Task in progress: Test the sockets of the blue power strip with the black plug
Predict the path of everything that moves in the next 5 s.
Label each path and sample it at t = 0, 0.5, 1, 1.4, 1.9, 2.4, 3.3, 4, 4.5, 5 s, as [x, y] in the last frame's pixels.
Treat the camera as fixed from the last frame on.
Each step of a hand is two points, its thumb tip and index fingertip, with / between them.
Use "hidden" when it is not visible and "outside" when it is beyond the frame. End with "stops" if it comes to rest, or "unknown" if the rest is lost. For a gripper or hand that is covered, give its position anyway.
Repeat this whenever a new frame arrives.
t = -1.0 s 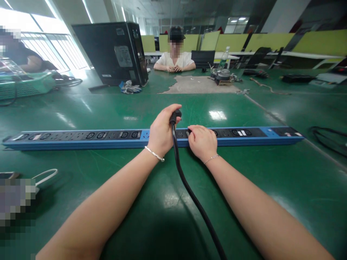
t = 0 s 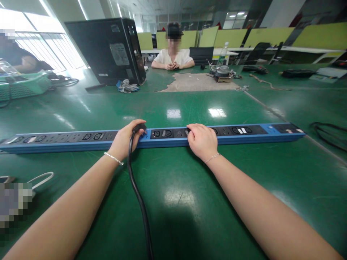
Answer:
black plug with power cord: [140, 129] [141, 130] [144, 131] [145, 131] [145, 131] [144, 132] [141, 134] [142, 136] [143, 136] [137, 131]
left hand: [143, 130]/[145, 123] [145, 130]/[148, 125] [147, 132]/[151, 126] [147, 131]/[151, 125] [147, 131]/[151, 126] [149, 132]/[151, 127] [149, 134]/[149, 126] [149, 136]/[150, 128] [149, 136]/[148, 127] [143, 130]/[142, 124]

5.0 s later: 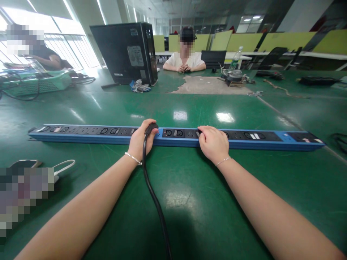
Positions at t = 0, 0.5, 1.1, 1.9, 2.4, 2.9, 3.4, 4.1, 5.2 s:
black plug with power cord: [151, 129] [117, 126] [116, 127] [120, 129] [119, 128] [122, 131] [123, 131] [120, 131] [120, 132]
left hand: [157, 129]/[156, 122] [123, 123]/[124, 119] [124, 126]/[125, 122] [126, 130]/[127, 124] [126, 130]/[126, 123] [129, 133]/[130, 127] [129, 132]/[130, 126] [128, 133]/[127, 127] [126, 134]/[126, 126]

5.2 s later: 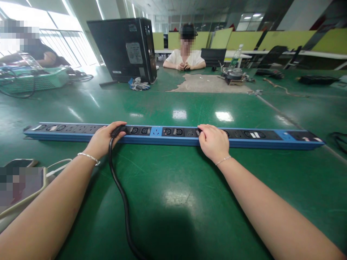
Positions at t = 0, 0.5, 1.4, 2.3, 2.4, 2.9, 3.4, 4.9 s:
black plug with power cord: [118, 131] [119, 130] [119, 130] [119, 130] [109, 124] [141, 129] [151, 126] [155, 132]
left hand: [125, 133]/[125, 124] [126, 131]/[125, 123] [124, 132]/[124, 124] [123, 131]/[123, 123] [118, 127]/[117, 119] [146, 133]/[146, 123] [157, 129]/[157, 121] [160, 133]/[160, 126]

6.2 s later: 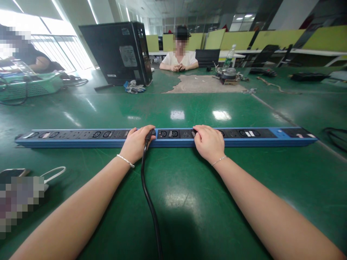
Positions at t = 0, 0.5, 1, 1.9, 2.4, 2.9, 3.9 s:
black plug with power cord: [150, 135] [151, 134] [182, 133] [187, 133] [189, 133] [189, 135] [188, 136]
left hand: [155, 136]/[155, 128] [157, 134]/[157, 126] [189, 135]/[188, 129] [191, 133]/[190, 127] [190, 132]/[189, 127] [187, 132]/[187, 126] [184, 137]/[182, 130]
right hand: [198, 134]/[193, 129] [198, 134]/[193, 129] [197, 133]/[193, 129] [197, 133]/[193, 129] [193, 136]/[189, 124] [188, 139]/[180, 127] [185, 135]/[179, 131]

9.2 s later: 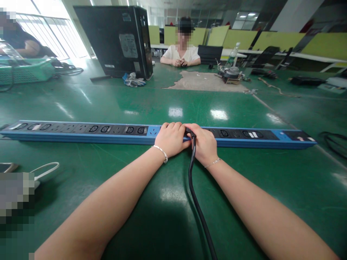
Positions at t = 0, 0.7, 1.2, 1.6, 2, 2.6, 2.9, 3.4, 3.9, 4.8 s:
black plug with power cord: [191, 134] [202, 125] [216, 126] [228, 127] [235, 127] [240, 128] [239, 130] [238, 133] [242, 132] [242, 133]
right hand: [189, 134]/[183, 126] [200, 125]/[197, 116] [213, 128]/[211, 120] [230, 124]/[225, 121] [239, 124]/[233, 121] [242, 126]/[235, 124] [241, 129]/[234, 125] [239, 135]/[235, 125] [238, 133]/[236, 124] [236, 132]/[237, 125]

